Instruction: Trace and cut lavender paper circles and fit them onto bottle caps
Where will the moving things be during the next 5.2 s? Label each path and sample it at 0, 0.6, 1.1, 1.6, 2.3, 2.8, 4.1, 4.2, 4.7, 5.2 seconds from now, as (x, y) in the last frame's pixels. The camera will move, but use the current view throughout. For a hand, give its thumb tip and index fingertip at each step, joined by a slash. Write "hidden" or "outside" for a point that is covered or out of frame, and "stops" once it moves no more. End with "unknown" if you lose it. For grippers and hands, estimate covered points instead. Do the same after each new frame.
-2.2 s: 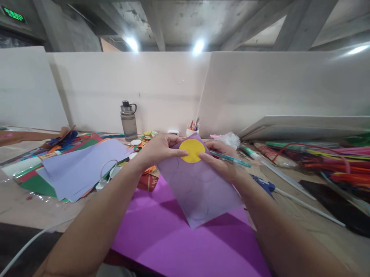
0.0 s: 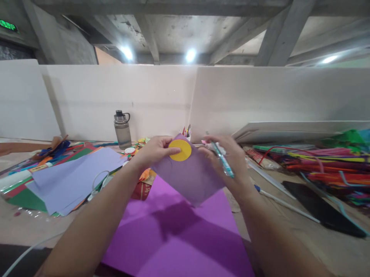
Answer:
lavender paper sheet with traced circles: (190, 173) (194, 160) (196, 163) (196, 163) (195, 161) (196, 161) (199, 161) (199, 162) (198, 158) (198, 156)
yellow-topped red bottle cap: (180, 150) (170, 150) (172, 153) (173, 154) (175, 155) (175, 155) (175, 154) (176, 155) (174, 153) (174, 152)
teal pen: (222, 159) (203, 173) (204, 172) (209, 171) (204, 172) (209, 176) (203, 180) (204, 179) (199, 182) (199, 183)
left hand: (184, 150)/(182, 149) (174, 151)/(172, 147) (174, 152)/(174, 151) (176, 154)/(175, 152) (178, 155)/(177, 150) (178, 154)/(178, 150) (179, 153)/(179, 150) (179, 153)/(179, 150) (177, 152)/(176, 148) (176, 151)/(174, 149)
right hand: (202, 148)/(202, 142) (188, 160)/(187, 153) (189, 160)/(187, 156) (190, 158)/(190, 153) (190, 160)/(189, 155) (190, 160)/(189, 156) (188, 162)/(186, 161) (189, 162)/(186, 160) (186, 164)/(184, 164) (186, 165)/(183, 165)

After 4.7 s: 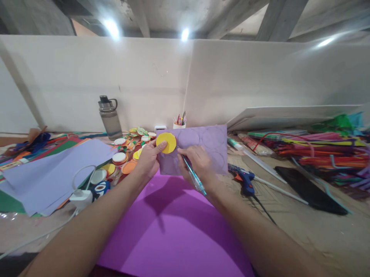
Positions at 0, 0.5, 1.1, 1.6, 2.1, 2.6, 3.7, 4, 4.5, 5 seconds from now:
yellow-topped red bottle cap: (166, 143) (166, 142) (166, 142) (168, 144) (172, 146) (172, 147) (176, 150) (177, 152) (177, 150) (174, 149)
teal pen: (194, 174) (194, 174) (196, 173) (209, 167) (209, 171) (211, 171) (208, 181) (204, 185) (208, 183) (213, 174)
left hand: (169, 142)/(168, 138) (169, 141)/(167, 138) (170, 141)/(169, 139) (170, 143)/(170, 138) (174, 146)/(174, 140) (175, 148)/(175, 141) (177, 153)/(183, 146) (173, 155)/(182, 146) (177, 154)/(182, 146) (174, 152)/(179, 145)
right hand: (180, 155)/(177, 155) (179, 155)/(176, 156) (181, 155)/(178, 156) (190, 150)/(187, 147) (187, 151)/(185, 150) (188, 151)/(186, 149) (184, 157)/(181, 156) (180, 161)/(177, 159) (183, 158)/(180, 158) (190, 152)/(186, 152)

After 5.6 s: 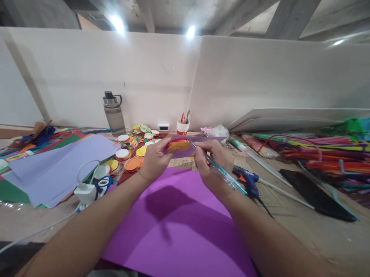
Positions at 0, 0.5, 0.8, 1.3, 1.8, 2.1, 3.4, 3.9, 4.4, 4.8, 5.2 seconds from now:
lavender paper sheet with traced circles: (194, 144) (193, 144) (186, 133) (189, 141) (186, 141) (184, 142) (181, 128) (178, 125) (175, 125) (169, 122) (168, 118)
yellow-topped red bottle cap: (179, 145) (172, 139) (160, 132) (167, 137) (181, 148) (180, 150) (215, 128) (204, 131) (205, 132) (188, 126) (188, 127)
teal pen: (222, 171) (219, 167) (226, 158) (220, 156) (205, 162) (197, 162) (243, 152) (227, 154) (225, 155) (229, 155) (235, 150)
left hand: (178, 147)/(180, 141) (174, 139)/(173, 134) (162, 131)/(159, 128) (170, 135)/(170, 131) (178, 149)/(186, 142) (175, 150)/(187, 133) (217, 143)/(221, 135) (202, 134)/(200, 132) (204, 137)/(203, 137) (187, 130)/(186, 128) (187, 130)/(184, 129)
right hand: (197, 148)/(195, 148) (200, 147)/(197, 142) (212, 137)/(206, 136) (198, 143)/(202, 136) (187, 151)/(184, 139) (186, 153)/(183, 144) (221, 128)/(223, 130) (212, 134)/(216, 132) (210, 134)/(214, 135) (221, 131)/(212, 130) (221, 128)/(218, 127)

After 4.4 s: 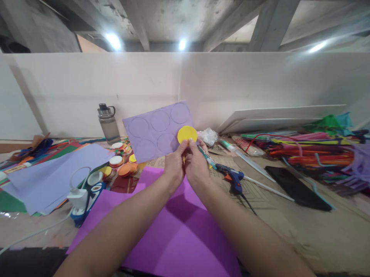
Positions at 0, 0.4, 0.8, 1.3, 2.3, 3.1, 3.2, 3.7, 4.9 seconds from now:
lavender paper sheet with traced circles: (160, 132) (155, 129) (154, 126) (158, 124) (155, 123) (154, 122) (154, 121) (154, 118) (152, 118)
yellow-topped red bottle cap: (187, 136) (173, 132) (173, 133) (176, 135) (175, 134) (173, 133) (172, 135) (176, 141) (176, 140)
teal pen: (206, 156) (207, 156) (209, 151) (205, 152) (203, 156) (210, 155) (211, 150) (217, 153) (216, 155)
left hand: (187, 141)/(186, 141) (172, 136)/(171, 134) (172, 136)/(170, 134) (175, 137)/(173, 134) (173, 136)/(170, 134) (172, 135)/(169, 135) (171, 137)/(168, 137) (174, 143)/(169, 144) (173, 144)/(168, 142)
right hand: (191, 138)/(197, 139) (199, 135)/(193, 134) (196, 132)/(195, 132) (189, 136)/(187, 136) (188, 138)/(184, 137) (190, 136)/(189, 136) (192, 134)/(192, 132) (195, 135)/(192, 137) (193, 136)/(192, 142)

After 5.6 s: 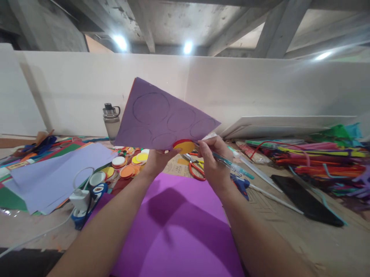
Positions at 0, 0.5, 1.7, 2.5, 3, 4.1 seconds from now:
lavender paper sheet with traced circles: (165, 119) (169, 121) (171, 122) (160, 122) (166, 129) (117, 125)
yellow-topped red bottle cap: (184, 146) (185, 148) (188, 149) (177, 142) (192, 139) (176, 158)
teal pen: (227, 162) (225, 167) (226, 167) (233, 156) (213, 155) (189, 167)
left hand: (184, 151)/(178, 143) (184, 152)/(180, 145) (186, 151)/(184, 142) (175, 145)/(172, 146) (179, 145)/(174, 147) (135, 133)/(131, 137)
right hand: (200, 142)/(200, 149) (198, 144)/(197, 150) (200, 144)/(199, 150) (217, 135)/(209, 137) (191, 143)/(191, 143) (181, 160)/(178, 158)

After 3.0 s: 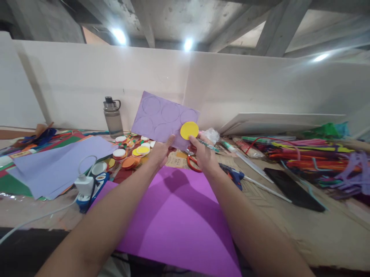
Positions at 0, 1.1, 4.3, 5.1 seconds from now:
lavender paper sheet with traced circles: (165, 121) (118, 116) hidden (139, 124)
yellow-topped red bottle cap: (190, 131) (174, 150) (163, 172) (163, 172)
teal pen: (209, 146) (187, 158) hidden (182, 174)
red-handled scissors: (191, 160) (191, 160) (163, 159) (185, 156)
left hand: (178, 137)/(173, 139) (135, 125)/(131, 129) unknown
right hand: (189, 135)/(189, 136) (179, 152)/(177, 150) (165, 166)/(157, 152) (177, 155)/(176, 153)

